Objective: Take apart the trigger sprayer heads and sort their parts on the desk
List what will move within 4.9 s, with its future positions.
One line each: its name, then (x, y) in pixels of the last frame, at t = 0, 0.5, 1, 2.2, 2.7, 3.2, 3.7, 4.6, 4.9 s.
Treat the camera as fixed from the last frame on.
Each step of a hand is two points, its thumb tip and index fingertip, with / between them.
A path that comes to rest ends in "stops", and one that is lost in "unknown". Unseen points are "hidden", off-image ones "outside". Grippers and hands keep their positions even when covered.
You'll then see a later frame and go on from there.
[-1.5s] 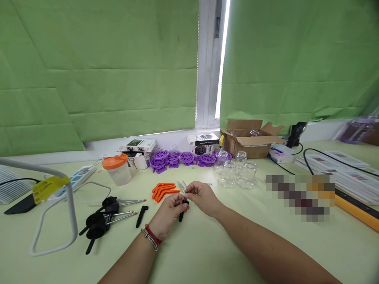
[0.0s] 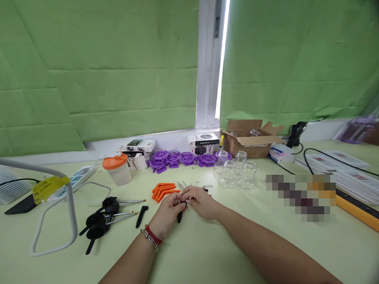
black plastic sprayer nozzle: (181, 213) (168, 221) hidden (151, 213) stops
black plastic sprayer nozzle: (205, 190) (205, 190) (205, 190) (187, 191) (182, 204) (183, 204) (183, 205) (185, 207) (185, 208)
left hand: (189, 204)/(188, 200) (175, 206)/(175, 207) (159, 209)/(161, 211) (181, 199)/(180, 187) (189, 202)/(185, 207) (190, 205)/(184, 210) (188, 205)/(185, 209) (191, 209)/(187, 211) (190, 209)/(189, 208)
right hand: (189, 201)/(181, 204) (196, 187)/(191, 188) (207, 181)/(203, 181) (193, 194)/(191, 193) (197, 179)/(194, 179) (197, 182)/(195, 185) (195, 188)/(195, 189) (193, 188)/(192, 190) (186, 199)/(184, 201)

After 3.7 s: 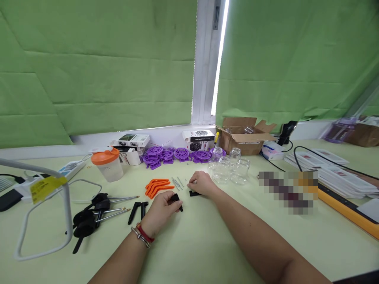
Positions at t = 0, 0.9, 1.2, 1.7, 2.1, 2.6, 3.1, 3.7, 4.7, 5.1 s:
small metal spring: hidden hidden hidden hidden hidden hidden hidden (198, 179) (184, 193) (183, 193)
right hand: (189, 184)/(189, 185) (187, 184)/(186, 186) (180, 195)/(178, 197) (181, 197)/(179, 198) (183, 192)/(181, 192) (203, 182)/(199, 181) (199, 183)/(195, 185) (200, 177)/(196, 178) (185, 185)/(185, 187) (184, 187)/(181, 190)

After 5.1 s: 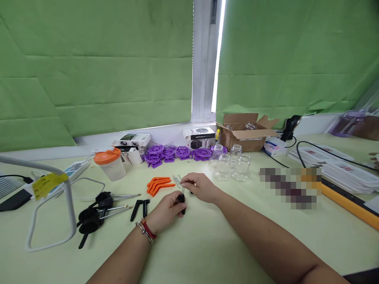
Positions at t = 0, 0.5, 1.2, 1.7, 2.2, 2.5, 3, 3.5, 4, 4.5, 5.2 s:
black plastic sprayer nozzle: (182, 203) (182, 202) (182, 205) (171, 204) (165, 198) hidden hidden hidden hidden (150, 205) (150, 205)
black plastic sprayer nozzle: (198, 191) (198, 191) (198, 191) (198, 191) (198, 191) (198, 191) (198, 191) (198, 191) (194, 191) (182, 200) (181, 202)
left hand: (188, 204)/(184, 205) (187, 204)/(186, 203) (187, 205)/(186, 199) (174, 201)/(173, 200) (163, 202)/(166, 202) (161, 201)/(165, 203) (155, 203)/(162, 205) (157, 204)/(163, 205) (169, 197)/(172, 195) (185, 196)/(184, 199) (187, 196)/(183, 199)
right hand: (184, 185)/(181, 188) (184, 192)/(182, 194) (185, 196)/(182, 199) (193, 180)/(191, 181) (195, 178)/(193, 180) (201, 174)/(198, 174) (204, 178)/(199, 176) (203, 179)/(199, 178) (195, 198)/(193, 192) (182, 196)/(182, 195) (195, 176)/(192, 179)

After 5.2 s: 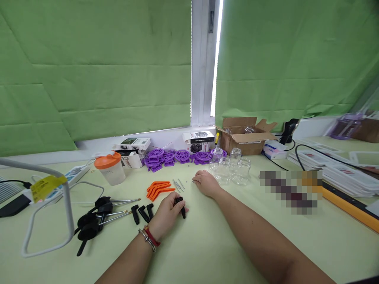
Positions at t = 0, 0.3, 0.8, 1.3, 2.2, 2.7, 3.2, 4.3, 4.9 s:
small metal spring: hidden hidden hidden hidden hidden hidden (199, 183) (179, 188) hidden
right hand: (195, 180)/(192, 183) (196, 180)/(193, 184) (197, 187)/(194, 188) (195, 187)/(193, 190) (181, 194)/(178, 198) (195, 178)/(191, 178) (202, 184)/(197, 185) (181, 191)/(181, 186) (181, 196)/(179, 194)

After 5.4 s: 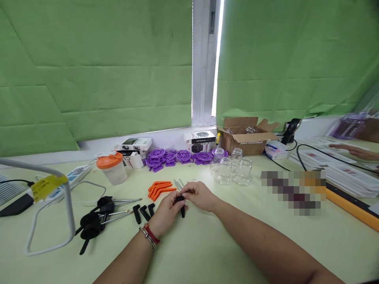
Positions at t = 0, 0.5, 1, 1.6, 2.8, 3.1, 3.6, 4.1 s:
black plastic sprayer nozzle: (182, 206) (182, 206) (179, 207) (173, 201) hidden hidden hidden hidden
left hand: (187, 201)/(186, 200) (187, 200)/(186, 200) (183, 201)/(182, 201) (177, 203)/(175, 206) (175, 204)/(175, 213) (171, 205)/(170, 212) (163, 202)/(162, 208) (159, 204)/(161, 207)
right hand: (183, 197)/(180, 196) (184, 197)/(181, 196) (184, 198)/(180, 198) (194, 185)/(191, 185) (199, 181)/(197, 181) stops

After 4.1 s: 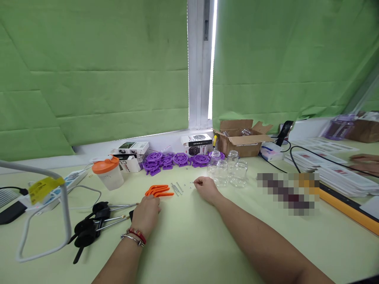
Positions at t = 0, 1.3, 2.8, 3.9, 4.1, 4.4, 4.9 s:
left hand: (156, 208)/(158, 212) (155, 209)/(157, 212) (191, 242)/(192, 210) (194, 237)/(192, 207) unknown

